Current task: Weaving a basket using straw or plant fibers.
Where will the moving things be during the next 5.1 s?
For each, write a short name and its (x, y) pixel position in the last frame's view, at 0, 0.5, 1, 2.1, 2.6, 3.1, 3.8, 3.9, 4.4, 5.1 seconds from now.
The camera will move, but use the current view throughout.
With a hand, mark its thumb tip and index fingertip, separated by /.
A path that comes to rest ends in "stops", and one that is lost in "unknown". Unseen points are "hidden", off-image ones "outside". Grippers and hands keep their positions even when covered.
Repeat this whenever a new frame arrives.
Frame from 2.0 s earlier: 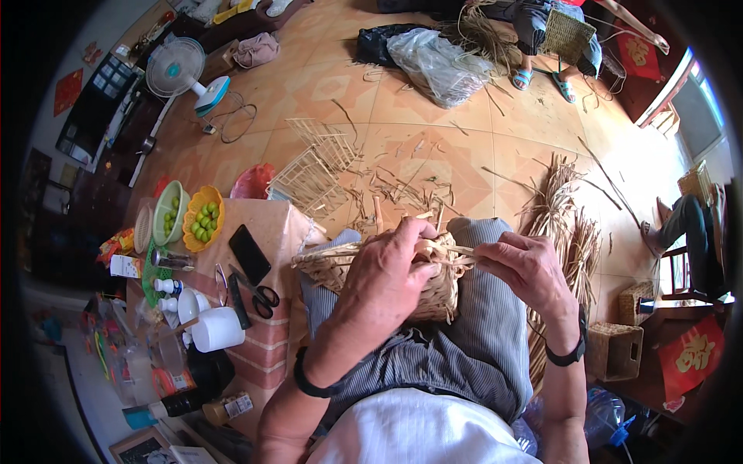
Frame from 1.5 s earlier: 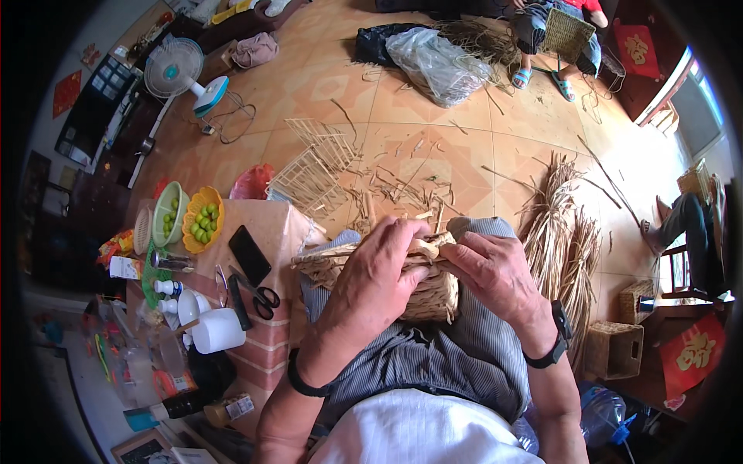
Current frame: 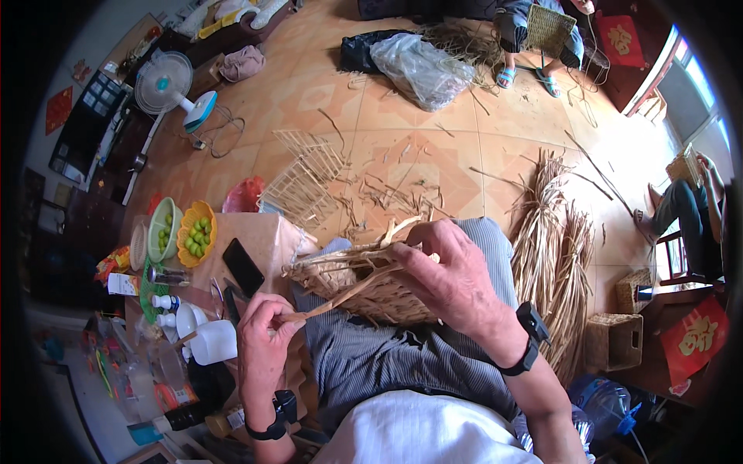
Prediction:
left hand: (296, 324)/(288, 316) (299, 310)/(289, 306) (303, 307)/(293, 303) (379, 271)/(366, 262) (397, 254)/(382, 244) (417, 257)/(409, 242) (386, 250)/(401, 246) (383, 250)/(396, 244) (352, 229)/(352, 223) (300, 221)/(299, 212)
right hand: (403, 277)/(399, 247) (470, 277)/(468, 271) (356, 319)/(352, 307) (436, 375)/(424, 362) (405, 393)/(385, 381) (474, 305)/(478, 303) (416, 279)/(423, 272) (431, 245)/(431, 234) (416, 260)/(411, 252) (372, 249)/(370, 243)

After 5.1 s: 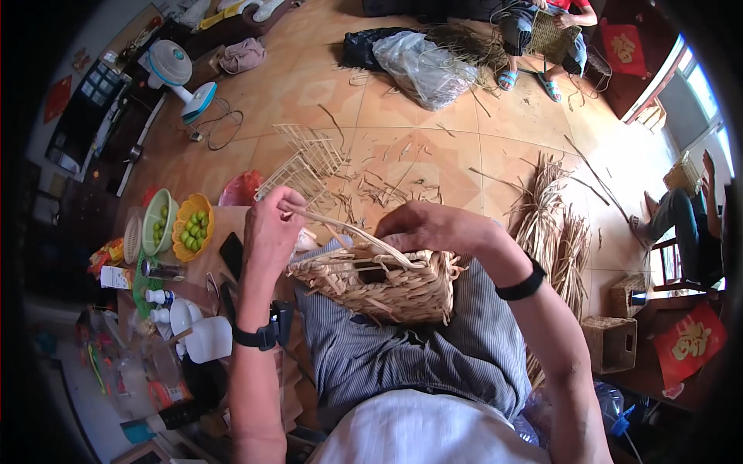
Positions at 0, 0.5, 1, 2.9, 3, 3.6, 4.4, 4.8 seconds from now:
partly woven straw basket: (387, 282) (389, 281) (386, 281) (383, 273) (387, 272) (393, 277) (375, 275) (367, 277)
left hand: (302, 217)/(301, 207) (326, 254)/(319, 238) (390, 276)/(386, 267) (385, 304)/(380, 285) (385, 295)/(383, 275) (381, 280)/(375, 281) (284, 287)/(293, 267) (275, 297)/(283, 272)
right hand: (378, 247)/(374, 241) (409, 240)/(402, 227) (414, 253)/(400, 257) (336, 321)/(340, 299) (331, 328)/(333, 307) (426, 266)/(425, 237) (544, 306)/(543, 305) (510, 318)/(516, 318)

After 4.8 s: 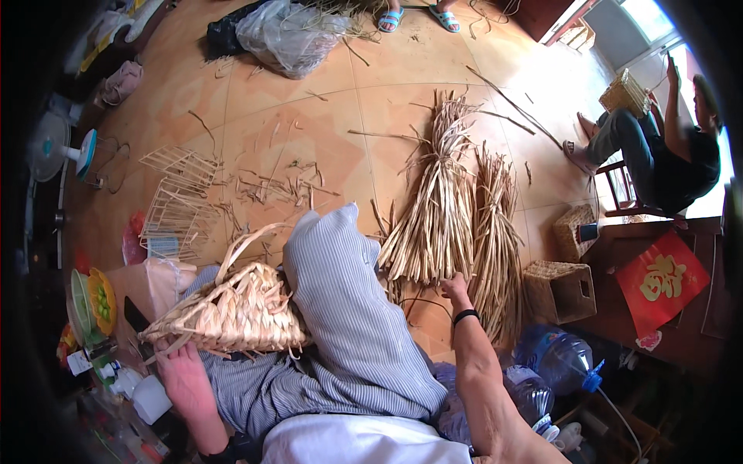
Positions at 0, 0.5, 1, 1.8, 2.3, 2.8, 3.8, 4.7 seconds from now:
partly woven straw basket: (232, 311) (236, 307) (237, 309) (235, 309) (237, 309) (234, 311) (232, 309) (246, 301)
large tied straw bundle: (437, 197) (443, 198) (434, 236) (428, 234) (428, 234) (428, 234) (428, 234) (450, 174)
left hand: (157, 364)/(155, 338) (158, 365)/(155, 336) (164, 367)/(160, 337) (156, 365)/(152, 336) (154, 361)/(152, 332) (157, 362)/(150, 336) (161, 364)/(157, 340) (175, 354)/(172, 328)
right hand: (438, 279)/(447, 276) (424, 290)/(429, 291) (412, 329)/(415, 329) (446, 295)/(448, 290) (440, 293)/(443, 299) (419, 304)/(434, 303) (451, 242)/(449, 241) (461, 243)/(463, 238)

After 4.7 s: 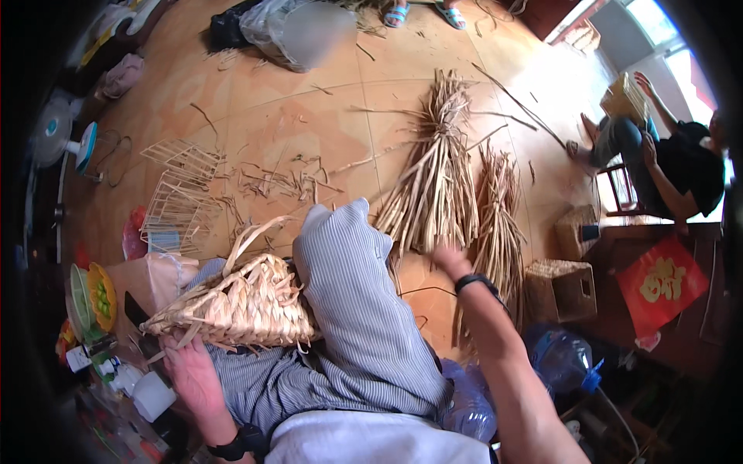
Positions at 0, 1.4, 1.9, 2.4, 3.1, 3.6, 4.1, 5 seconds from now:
partly woven straw basket: (241, 304) (230, 312) (229, 317) (229, 314) (223, 332) (214, 345) (215, 339) (210, 339)
long flat straw strand: hidden (411, 301) (410, 276) (410, 307) (476, 169) (452, 217) (458, 218) (182, 340)
large tied straw bundle: (440, 172) (411, 211) stops
left hand: (173, 361)/(168, 334) (154, 369)/(153, 346) (154, 373)/(150, 345) (157, 372)/(148, 343) (182, 359)/(185, 346) (214, 343)/(207, 317) (242, 347)/(240, 343) (244, 351)/(242, 346)
right hand: (452, 240)/(454, 235) (407, 340)/(410, 337) (420, 277)/(425, 276) (406, 350)/(408, 344) (508, 208)/(501, 209) (457, 248)/(463, 252) (483, 235)/(471, 231) (284, 353)/(276, 338)

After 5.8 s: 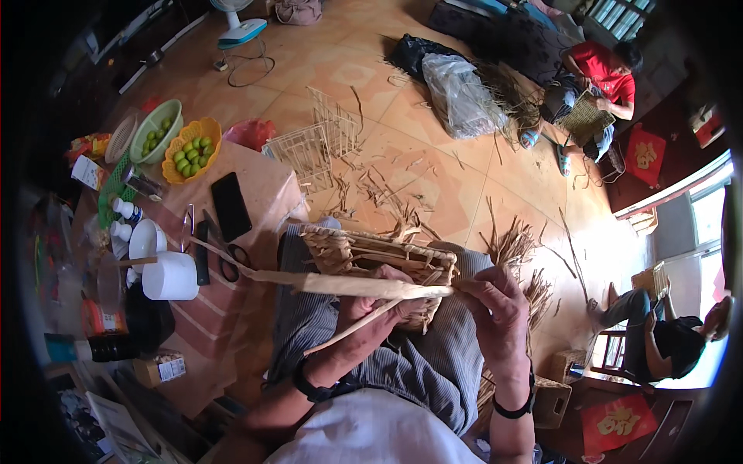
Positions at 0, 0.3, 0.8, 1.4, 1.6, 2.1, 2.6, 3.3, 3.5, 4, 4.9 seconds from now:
partly woven straw basket: (383, 274) (384, 274) (385, 271) (386, 271) (384, 272) (380, 273) (384, 271) (384, 270) (394, 273) (389, 281) (370, 285)
long flat straw strand: (331, 284) (321, 303) (324, 310) (319, 303) (315, 303) (309, 293) (310, 285) (312, 277) (314, 269) (308, 258) (351, 200)
left hand: (419, 305)/(417, 292) (418, 303)/(407, 276) (415, 296)/(409, 278) (410, 288)/(407, 277) (408, 290)/(404, 276) (397, 289)/(389, 270) (396, 283)/(393, 268) (405, 269)/(406, 264) (405, 265)/(406, 264) (392, 263)/(386, 251) (416, 246)/(391, 257)
right hand: (458, 299)/(455, 286) (450, 294)/(438, 269) (449, 291)/(437, 273) (444, 286)/(441, 266) (442, 288)/(440, 266) (375, 252)/(373, 234) (361, 263)/(341, 235) (502, 234)/(491, 233) (476, 261)/(478, 251) (412, 269)/(433, 246) (417, 270)/(443, 259)

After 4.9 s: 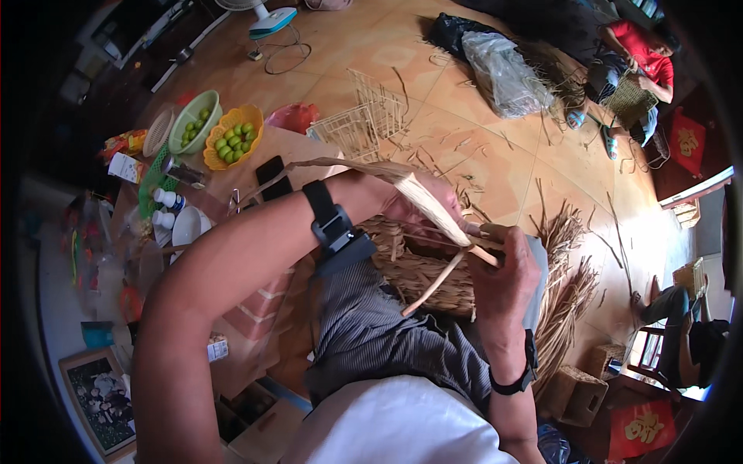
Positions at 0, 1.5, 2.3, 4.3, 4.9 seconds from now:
partly woven straw basket: (420, 267) (425, 255) (413, 254) (437, 272) (433, 265)
long flat straw strand: (401, 180) (337, 254) (358, 239) (473, 269) (491, 236)
left hand: (467, 227)/(442, 239) (446, 251)/(460, 249) (470, 251)/(470, 245) (469, 239)/(478, 228) (448, 240)/(452, 224)
right hand: (468, 252)/(495, 241) (444, 269)/(473, 249) (456, 271)/(476, 255) (473, 274)/(486, 250) (473, 250)/(485, 234)

